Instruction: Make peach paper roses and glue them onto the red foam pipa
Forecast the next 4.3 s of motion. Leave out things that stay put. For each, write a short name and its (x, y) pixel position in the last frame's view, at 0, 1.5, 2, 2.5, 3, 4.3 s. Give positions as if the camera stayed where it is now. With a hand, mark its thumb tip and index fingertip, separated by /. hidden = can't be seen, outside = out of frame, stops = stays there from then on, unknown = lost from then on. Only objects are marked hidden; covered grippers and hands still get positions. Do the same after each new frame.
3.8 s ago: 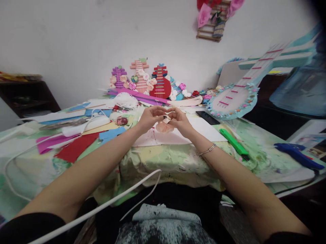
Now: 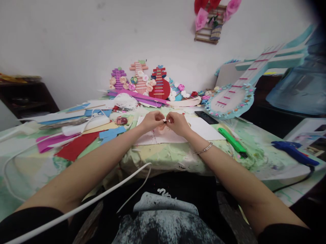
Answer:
right hand: (168, 122)/(168, 122) (166, 118)/(170, 117) (167, 120)/(167, 114) (166, 118)/(166, 116) (168, 116)/(169, 116) (168, 119)/(167, 120)

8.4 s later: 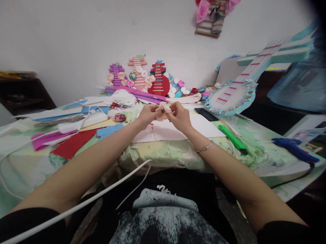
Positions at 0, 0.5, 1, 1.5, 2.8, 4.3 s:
right hand: (166, 109)/(170, 110) (168, 109)/(169, 109) (168, 116)/(169, 112) (168, 113)/(171, 114) (170, 110)/(166, 111) (165, 112)/(165, 112)

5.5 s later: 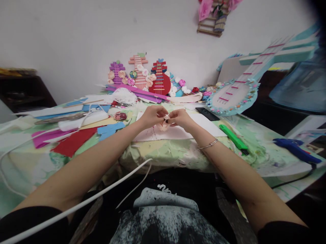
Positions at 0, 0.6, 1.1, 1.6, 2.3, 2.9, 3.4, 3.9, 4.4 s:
peach paper petals: (164, 124) (163, 124) (166, 116) (165, 115) (162, 112) (162, 113) (165, 116) stops
left hand: (166, 119)/(168, 116) (165, 120)/(166, 114) (167, 120)/(168, 110) (168, 124)/(171, 109) (166, 120)/(163, 108) (167, 120)/(164, 111) (169, 119)/(168, 111) (169, 118)/(165, 113) (164, 114)/(161, 112)
right hand: (167, 122)/(168, 120) (167, 121)/(170, 119) (171, 115)/(173, 115) (165, 119)/(164, 114) (165, 112)/(167, 111) (167, 114)/(167, 112) (172, 116)/(170, 116) (171, 114)/(170, 116) (168, 113)/(169, 115)

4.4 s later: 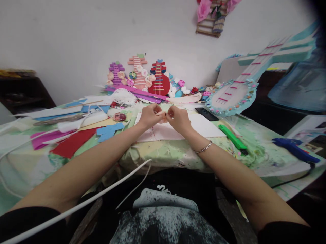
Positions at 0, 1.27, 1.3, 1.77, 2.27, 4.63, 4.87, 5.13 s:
peach paper petals: (163, 118) (164, 119) (164, 119) (163, 118) (161, 119) (169, 111) (169, 111) (168, 109)
blue hot glue gun: (293, 149) (293, 149) (293, 149) (293, 149) (293, 149) hidden (200, 114) (193, 115)
left hand: (164, 115)/(161, 113) (164, 118)/(165, 116) (164, 117)/(165, 115) (162, 116)/(164, 114) (161, 114)/(160, 113) (166, 110)/(168, 110) (166, 110)/(168, 109) (165, 109)/(167, 107)

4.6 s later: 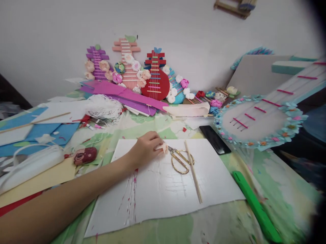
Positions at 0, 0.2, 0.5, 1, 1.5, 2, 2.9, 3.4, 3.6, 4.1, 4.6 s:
blue hot glue gun: hidden (210, 166) (198, 161) (205, 168) (198, 172) (197, 173) (191, 172) (191, 175) (193, 173) (190, 177) (189, 176)
left hand: (159, 145)/(161, 147) (158, 146)/(161, 145) (157, 144)/(159, 144) (160, 150)/(163, 151) (160, 150)/(164, 150) (166, 156)/(165, 151) stops

